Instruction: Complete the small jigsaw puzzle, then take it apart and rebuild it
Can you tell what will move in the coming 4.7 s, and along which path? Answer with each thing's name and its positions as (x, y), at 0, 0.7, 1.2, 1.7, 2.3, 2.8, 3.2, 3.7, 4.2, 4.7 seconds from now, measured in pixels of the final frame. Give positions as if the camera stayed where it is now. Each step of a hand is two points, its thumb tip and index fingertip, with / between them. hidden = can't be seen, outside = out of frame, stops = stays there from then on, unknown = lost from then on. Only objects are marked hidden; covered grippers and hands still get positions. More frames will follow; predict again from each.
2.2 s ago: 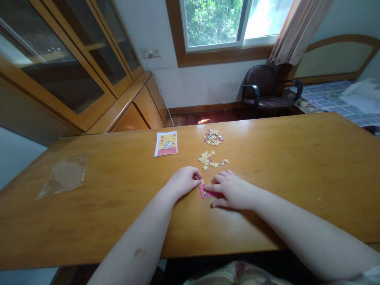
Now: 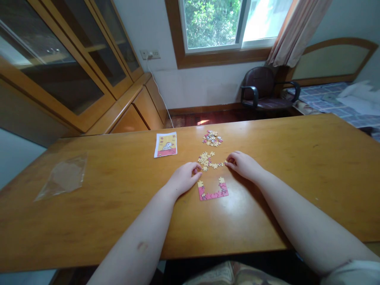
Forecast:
yellow puzzle piece: (226, 162) (227, 165) (224, 167) (220, 168) hidden hidden hidden hidden hidden hidden
yellow puzzle piece: (215, 165) (215, 165) (215, 165) (215, 165) (213, 165) (220, 162) stops
yellow puzzle piece: hidden hidden hidden hidden hidden (200, 160) (200, 160) (191, 158) (187, 156) (188, 157)
left hand: (200, 173)/(201, 171) (200, 173)/(201, 172) (199, 174)/(201, 173) (203, 175)/(206, 174) (203, 177)/(205, 178) (197, 169)/(198, 169) (206, 179)/(208, 166) (200, 173)/(200, 160) (197, 170)/(195, 159) (189, 164)/(188, 156)
right hand: (226, 163)/(228, 163) (228, 166)/(228, 166) (232, 164)/(227, 166) (223, 169)/(223, 170) (215, 174)/(211, 166) (220, 166)/(219, 164) (215, 175)/(212, 160) (218, 168)/(217, 160) (220, 165)/(219, 158) (226, 158)/(224, 156)

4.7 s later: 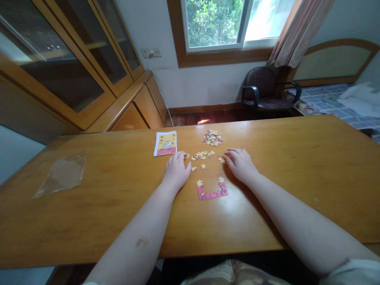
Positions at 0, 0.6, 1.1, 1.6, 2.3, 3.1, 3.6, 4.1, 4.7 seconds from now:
yellow puzzle piece: (203, 166) (203, 166) (203, 166) (203, 166) (203, 166) (203, 166) (203, 166) (208, 165) (212, 166)
left hand: (189, 163)/(187, 155) (190, 164)/(190, 157) (198, 167)/(196, 157) (202, 168)/(197, 155) (201, 166)/(196, 154) (198, 166)/(198, 161) (199, 167)/(196, 155) (204, 172)/(208, 165) (203, 170)/(202, 156)
right hand: (226, 157)/(224, 156) (234, 157)/(228, 156) (224, 159)/(220, 158) (218, 163)/(217, 156) (217, 165)/(215, 158) (215, 168)/(214, 161) (215, 168)/(214, 161) (212, 177)/(208, 164) (215, 171)/(211, 165)

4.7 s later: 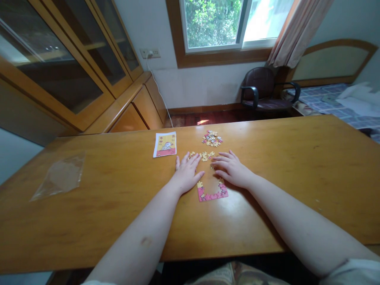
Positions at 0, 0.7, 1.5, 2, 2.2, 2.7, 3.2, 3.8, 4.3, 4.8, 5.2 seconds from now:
yellow puzzle piece: hidden hidden (227, 162) (227, 163) (227, 162) (230, 164) (228, 163) (219, 160) (215, 164) (215, 165) (219, 164)
yellow puzzle piece: hidden (206, 164) (212, 164) (211, 164) (212, 164) (212, 164) stops
left hand: (204, 172)/(202, 157) (205, 174)/(208, 170) (208, 179)/(212, 165) (199, 169)/(202, 162) (207, 172)/(212, 169) (207, 169)/(211, 167) (212, 174)/(216, 168) (214, 171)/(215, 163) (212, 167)/(211, 169) (212, 165)/(212, 168) (214, 171)/(216, 164)
right hand: (215, 173)/(211, 167) (216, 172)/(216, 175) (229, 159)/(227, 157) (229, 164)/(228, 162) (232, 162)/(227, 162) (233, 164)/(233, 165) (232, 164)/(231, 165) (222, 163)/(221, 164) (217, 170)/(217, 165) (217, 168)/(215, 166) (221, 166)/(219, 165)

